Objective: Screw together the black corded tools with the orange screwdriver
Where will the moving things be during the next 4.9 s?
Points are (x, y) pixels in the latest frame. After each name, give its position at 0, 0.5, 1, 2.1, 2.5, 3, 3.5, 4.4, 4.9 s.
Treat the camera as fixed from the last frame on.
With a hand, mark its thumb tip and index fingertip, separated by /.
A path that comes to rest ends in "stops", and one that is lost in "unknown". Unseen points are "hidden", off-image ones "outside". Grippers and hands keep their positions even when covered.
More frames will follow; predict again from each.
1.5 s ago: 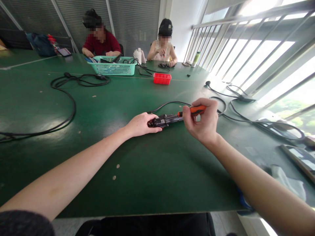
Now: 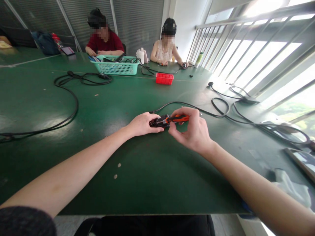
orange and black screwdriver: (177, 119) (186, 115) (185, 116) (189, 111) (186, 113) (186, 116) (175, 119) (189, 116) (186, 116)
left hand: (163, 130)/(160, 122) (160, 126)/(159, 116) (161, 126)/(159, 116) (160, 126)/(161, 116) (160, 126)/(160, 116) (161, 127)/(161, 117) stops
right hand: (171, 124)/(177, 115) (181, 116)/(186, 109) (180, 116)/(184, 111) (183, 111)/(189, 106) (180, 114)/(186, 106) (179, 117)/(184, 111) (171, 123)/(174, 117) (185, 115)/(187, 111) (181, 115)/(184, 108)

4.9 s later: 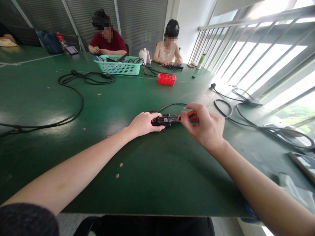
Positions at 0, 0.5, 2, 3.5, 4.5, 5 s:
orange and black screwdriver: (189, 117) (194, 111) (181, 121) (193, 119) (195, 112) (192, 112)
right hand: (184, 116)/(187, 109) (187, 112)/(197, 102) (177, 122)/(180, 117) (188, 117)/(192, 114) (189, 111)/(198, 104) (186, 112)/(194, 106)

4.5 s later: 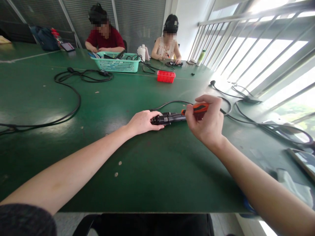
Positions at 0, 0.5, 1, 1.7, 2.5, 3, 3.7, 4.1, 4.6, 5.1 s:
orange and black screwdriver: (194, 109) (191, 110) (193, 110) (180, 119) (179, 120) (178, 119) (178, 120) stops
black corded curling iron: (172, 118) (171, 118) (172, 118) (168, 118) (167, 118) stops
right hand: (188, 108)/(197, 101) (186, 110)/(193, 104) (187, 110)/(195, 101) (174, 121)/(179, 114) (173, 122)/(177, 117) (175, 123)/(174, 118) (177, 124)/(173, 119) (176, 125)/(171, 121) (174, 125)/(174, 119) (173, 127)/(174, 125)

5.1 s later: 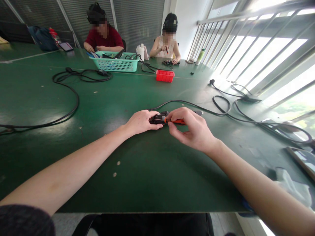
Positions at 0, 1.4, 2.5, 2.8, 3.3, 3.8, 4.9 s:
orange and black screwdriver: (175, 121) (180, 119) (203, 99) (226, 95) (202, 120) hidden hidden
black corded curling iron: (163, 117) (167, 117) (173, 116) (174, 116) (171, 118) (239, 120) (245, 121)
left hand: (162, 126)/(159, 117) (162, 126)/(159, 116) (163, 127)/(160, 116) (162, 126)/(164, 114) (162, 122)/(163, 111) (161, 118)/(157, 106) (161, 118)/(158, 106)
right hand: (171, 126)/(173, 124) (172, 121)/(178, 115) (208, 105)/(217, 98) (219, 94)/(211, 94) (172, 123)/(169, 111) (223, 113)/(235, 117) (230, 113)/(239, 113)

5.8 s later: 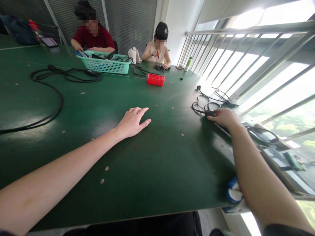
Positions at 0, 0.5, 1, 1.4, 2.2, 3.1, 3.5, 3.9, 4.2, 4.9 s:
orange and black screwdriver: hidden hidden hidden (234, 94) (226, 97) (229, 100) hidden hidden hidden (179, 127)
black corded curling iron: (223, 123) (223, 123) (224, 125) (223, 124) (223, 124) (223, 124) (223, 124) (224, 124) (224, 124) (229, 129)
right hand: (207, 116)/(214, 114) (207, 116)/(214, 113) (208, 113)/(215, 108) (230, 94)/(234, 89) (220, 97)/(223, 94) (229, 97)/(234, 92) (216, 108)/(223, 107) (208, 117)/(216, 116) (207, 116)/(216, 117) (160, 130)/(158, 124)

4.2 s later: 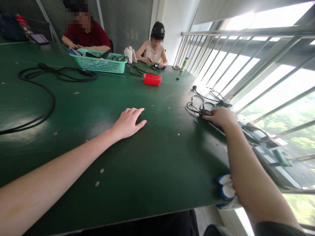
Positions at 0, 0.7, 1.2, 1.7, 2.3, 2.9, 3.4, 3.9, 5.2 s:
orange and black screwdriver: hidden (175, 127) (177, 125) (171, 127) (172, 128) (187, 119) (216, 115) (211, 115) (208, 118)
black corded curling iron: (218, 124) (222, 129) stops
black plastic tool housing: hidden (157, 126) (159, 124) (161, 131) (161, 131) (179, 119) (213, 126) (209, 125) (211, 130)
right hand: (202, 116)/(210, 116) (156, 131)/(154, 125) (160, 127)/(160, 123) (156, 126)/(159, 126) (156, 136)/(156, 126) (172, 122)/(175, 115) (202, 116)/(212, 118) (210, 114)/(213, 116) (198, 126)/(210, 125)

